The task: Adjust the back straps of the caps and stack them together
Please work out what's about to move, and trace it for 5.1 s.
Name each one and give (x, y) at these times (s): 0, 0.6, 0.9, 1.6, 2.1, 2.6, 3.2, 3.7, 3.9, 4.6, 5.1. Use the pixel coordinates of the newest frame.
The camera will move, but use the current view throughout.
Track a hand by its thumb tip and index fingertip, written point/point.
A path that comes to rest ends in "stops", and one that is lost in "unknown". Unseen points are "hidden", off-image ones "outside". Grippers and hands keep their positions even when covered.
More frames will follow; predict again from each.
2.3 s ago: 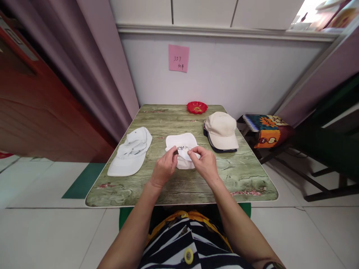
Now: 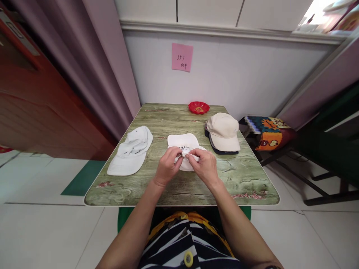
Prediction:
left hand: (181, 157)/(183, 153) (178, 157)/(177, 153) (177, 156)/(171, 156) (180, 152)/(176, 150) (181, 150)/(179, 150) (182, 151)/(180, 151) (181, 151)/(178, 151) (184, 152)/(181, 152) (185, 152)/(182, 153) (179, 152)/(175, 154) (172, 142)/(168, 143)
right hand: (187, 155)/(188, 157) (190, 156)/(190, 158) (189, 156)/(189, 159) (189, 153)/(187, 154) (189, 152)/(189, 154) (188, 154)/(188, 157) (191, 155)/(191, 157) (189, 155)/(188, 154) (185, 156)/(186, 148) (186, 158)/(187, 150) (187, 152)/(190, 150)

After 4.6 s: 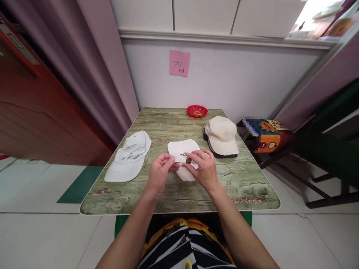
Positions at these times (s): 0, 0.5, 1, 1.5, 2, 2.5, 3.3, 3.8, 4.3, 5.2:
white cap with black CK logo: (183, 159) (182, 156) (179, 148) stops
left hand: (177, 158)/(174, 160) (170, 148)/(166, 149) (168, 140)/(164, 141) (174, 141)/(170, 145) (172, 142)/(169, 146) (178, 150)/(181, 144) (176, 150)/(177, 149) (175, 150)/(177, 149) (177, 152)/(177, 142) (177, 148)/(178, 146)
right hand: (184, 163)/(186, 155) (186, 157)/(188, 155) (180, 151)/(181, 148) (176, 151)/(177, 144) (174, 150)/(175, 145) (180, 148)/(179, 151) (182, 148)/(181, 150) (182, 148)/(181, 151) (180, 150)/(179, 147) (181, 148)/(179, 146)

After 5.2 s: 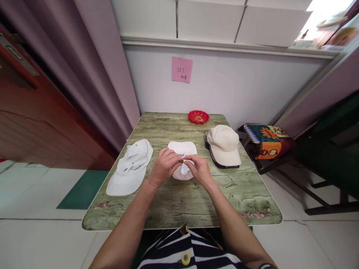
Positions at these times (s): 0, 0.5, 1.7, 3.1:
left hand: (181, 163)/(183, 161) (183, 162)/(183, 159) (178, 163)/(178, 163) (162, 161)/(167, 160)
right hand: (185, 162)/(183, 160) (185, 161)/(184, 160) (186, 165)/(187, 158) (206, 165)/(198, 159)

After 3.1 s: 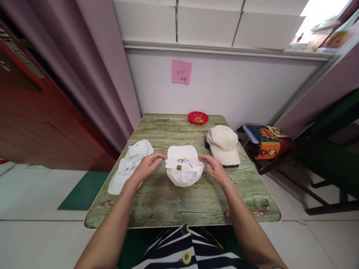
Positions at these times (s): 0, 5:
white cap with black CK logo: (184, 166) (190, 150)
left hand: (163, 160)/(167, 159) (191, 156)/(189, 149)
right hand: (206, 163)/(198, 158) (198, 157)/(196, 151)

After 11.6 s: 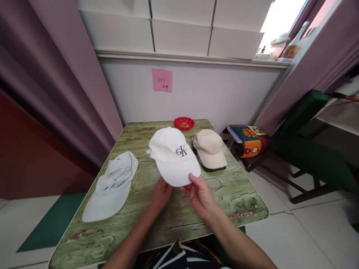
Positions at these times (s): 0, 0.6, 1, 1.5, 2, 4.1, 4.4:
white cap with black CK logo: (174, 155) (211, 142) (213, 137) (211, 143) (211, 145) (207, 134) (207, 134)
left hand: (174, 180)/(174, 177) (173, 185)/(176, 186) (174, 186)/(177, 186) (173, 189)/(177, 188) (174, 190)/(178, 188) (190, 175)/(191, 177) (191, 175)/(192, 177)
right hand: (188, 174)/(188, 171) (215, 154)/(216, 154) (218, 151)/(219, 151) (217, 158)/(219, 157) (218, 161)/(219, 162) (240, 166)/(239, 168) (240, 168)/(240, 169)

